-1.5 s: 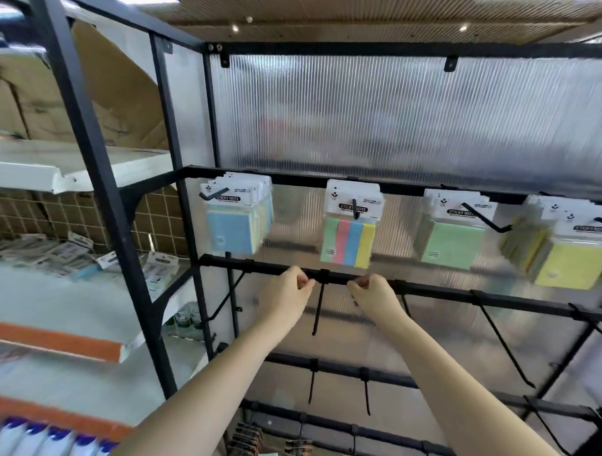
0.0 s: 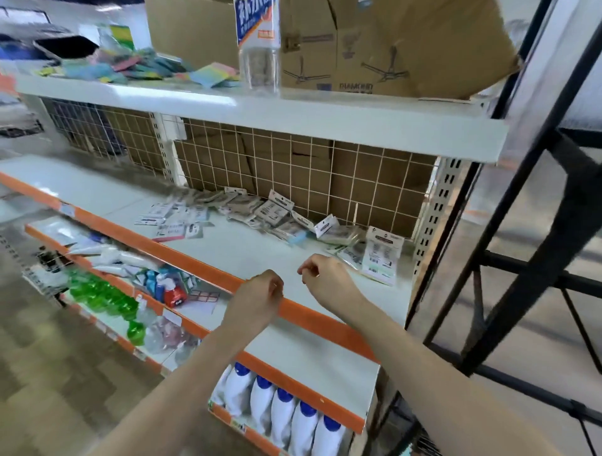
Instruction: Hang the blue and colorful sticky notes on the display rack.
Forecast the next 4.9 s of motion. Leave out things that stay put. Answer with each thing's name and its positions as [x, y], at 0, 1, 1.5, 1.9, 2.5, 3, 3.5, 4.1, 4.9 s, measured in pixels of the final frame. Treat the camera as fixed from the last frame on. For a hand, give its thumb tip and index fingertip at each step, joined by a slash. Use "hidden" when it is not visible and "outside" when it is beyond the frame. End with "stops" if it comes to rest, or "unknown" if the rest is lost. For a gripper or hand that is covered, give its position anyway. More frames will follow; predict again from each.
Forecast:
blue sticky note pack: [274, 209] [274, 209] [275, 209] [261, 212] [256, 217] [289, 229] [336, 290] [532, 383] outside
green-pink-yellow-blue striped sticky note pack: hidden [273, 233] [280, 237] [282, 239] [281, 237] [297, 253] [359, 330] outside outside
left hand: [272, 285]/[279, 285] [246, 223]/[256, 217] [259, 225]/[272, 210] [246, 238]/[253, 226] [243, 213]/[244, 214] [277, 245]/[288, 236] [330, 317]/[351, 291] [573, 347]/[551, 373] outside
right hand: [309, 268]/[299, 272] [275, 237]/[290, 224] [273, 245]/[286, 229] [279, 261]/[279, 247] [298, 239]/[290, 234] [316, 234]/[315, 238] [381, 284]/[369, 296] outside outside

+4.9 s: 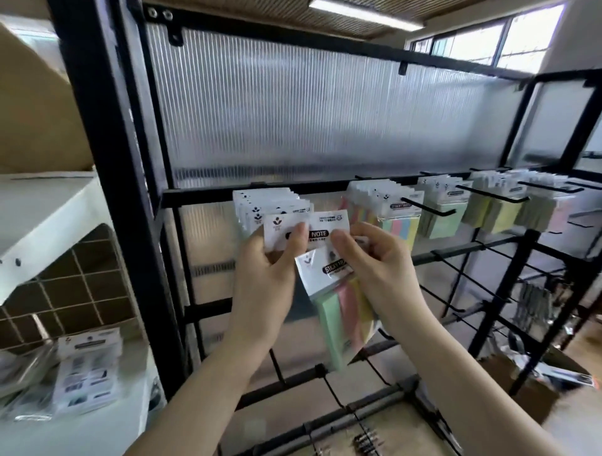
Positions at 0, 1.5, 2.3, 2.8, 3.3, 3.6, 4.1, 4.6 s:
blue sticky note pack: [303, 259] [285, 241] [285, 246] stops
green-pink-yellow-blue striped sticky note pack: [342, 306] [311, 286] [337, 277] [433, 250] [437, 247] [437, 243] [397, 235] [374, 229]
left hand: [310, 224]/[316, 225] [266, 237]/[256, 235] [324, 251]/[313, 262] [445, 219]/[437, 223] [440, 214]/[445, 219] [436, 213]/[448, 217] [393, 229]/[380, 224] [374, 232]/[356, 235]
right hand: [333, 229]/[342, 258] [299, 231]/[314, 241] [334, 221]/[337, 246] [453, 219]/[460, 221] [450, 208]/[475, 221] [451, 206]/[479, 222] [420, 217]/[429, 202] [396, 225]/[397, 220]

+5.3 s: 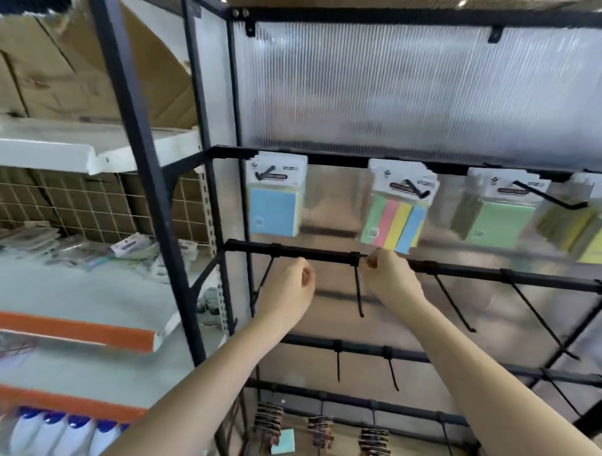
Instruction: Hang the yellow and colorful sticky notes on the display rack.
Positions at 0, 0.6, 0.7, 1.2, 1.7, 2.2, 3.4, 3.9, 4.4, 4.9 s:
yellow sticky note pack: hidden hidden hidden hidden hidden [32, 254] [9, 242] [29, 254] [43, 243] [39, 319]
pink-yellow-green-blue striped sticky note pack: hidden hidden hidden hidden hidden [77, 261] [42, 255] [32, 285] [16, 272] [22, 321]
left hand: [312, 271]/[312, 273] [104, 314]/[105, 321] [69, 318]/[70, 325] outside/[1, 305] outside/[8, 274] [14, 262]/[31, 252] outside/[5, 258] [12, 254]/[8, 252] [26, 251]/[16, 248] [33, 295]/[61, 309]
right hand: [363, 259]/[367, 270] [119, 279]/[126, 285] [82, 282]/[92, 292] [52, 283]/[57, 289] [50, 265]/[51, 270] [66, 269]/[87, 255] [44, 256]/[43, 262] [48, 255]/[51, 266] [35, 240]/[26, 248] [43, 267]/[31, 277]

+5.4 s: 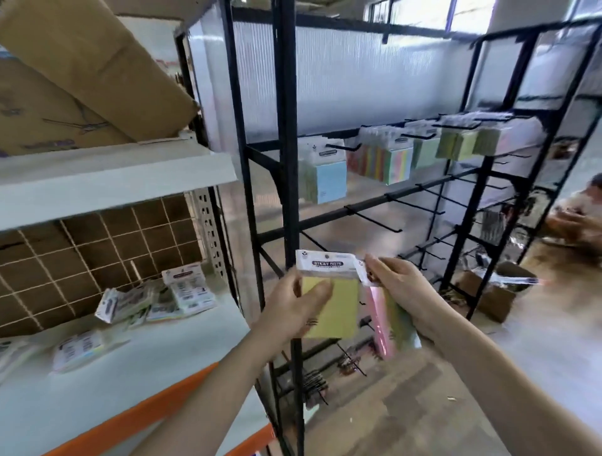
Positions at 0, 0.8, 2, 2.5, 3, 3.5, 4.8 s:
yellow sticky note pack: [329, 298] [428, 210] [512, 150] [501, 142] [475, 140] [470, 136] [470, 136]
pink-yellow-green-blue striped sticky note pack: [390, 318] [467, 226] [535, 155] [518, 147] [492, 151] [487, 152] [552, 129]
left hand: [333, 277]/[324, 268] [430, 177]/[426, 196] [518, 121]/[511, 136] [509, 113]/[497, 126] [472, 128]/[469, 127] [458, 130]/[458, 132] [544, 109]/[531, 121]
right hand: [364, 252]/[355, 271] [444, 189]/[444, 199] [526, 126]/[530, 134] [515, 117]/[512, 127] [484, 126]/[493, 125] [478, 126]/[483, 130] [552, 110]/[558, 105]

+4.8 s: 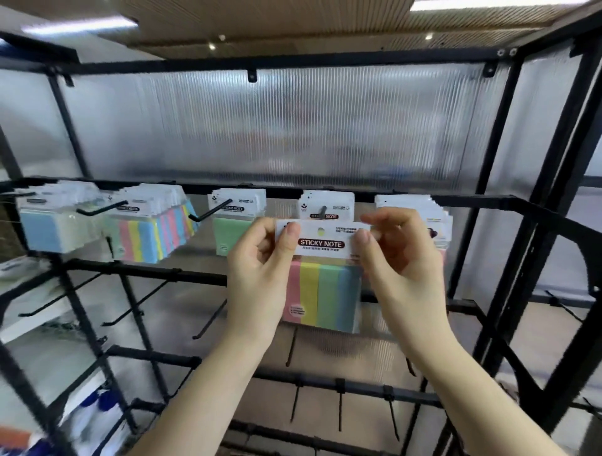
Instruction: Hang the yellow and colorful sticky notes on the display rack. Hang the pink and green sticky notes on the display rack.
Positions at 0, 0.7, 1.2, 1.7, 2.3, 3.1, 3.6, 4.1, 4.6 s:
pink-yellow-green-blue striped sticky note pack: [322, 279] [65, 256] [71, 248] [79, 243] [106, 235] [135, 231] [132, 235] stops
left hand: [294, 221]/[291, 241] [42, 203]/[50, 229] [54, 206]/[60, 226] [70, 204]/[76, 216] [89, 209]/[84, 207] [116, 226]/[121, 232] [77, 313]/[78, 315] outside outside
right hand: [356, 232]/[362, 222] [93, 220]/[92, 225] [94, 214]/[95, 219] [93, 209]/[109, 222] [123, 223]/[140, 217] [144, 241]/[168, 237] [126, 295]/[132, 296] outside outside

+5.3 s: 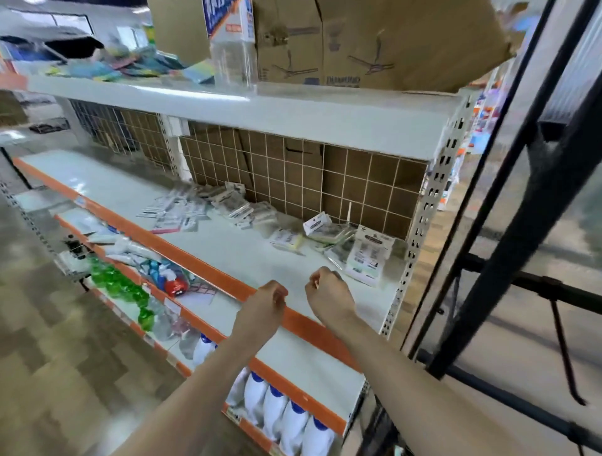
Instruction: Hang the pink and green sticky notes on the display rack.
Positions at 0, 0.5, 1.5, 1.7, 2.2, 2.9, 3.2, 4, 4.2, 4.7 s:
multicolor striped sticky note pack: [286, 241] [286, 241] [291, 245] [296, 244] [298, 248] [334, 318] [425, 411] outside outside outside
green sticky note pack: [368, 257] [368, 257] [352, 259] [344, 256] [347, 265] [358, 346] outside outside outside hidden
left hand: [274, 296]/[285, 292] [283, 265]/[287, 251] [281, 257]/[282, 252] [277, 247]/[279, 245] [287, 223]/[282, 227] [353, 281]/[354, 292] [480, 368]/[475, 373] outside outside unknown
right hand: [313, 282]/[314, 278] [332, 261]/[338, 250] [339, 271]/[346, 259] [338, 260]/[342, 256] [366, 264]/[356, 248] [372, 288]/[379, 304] [510, 403]/[520, 429] outside outside unknown

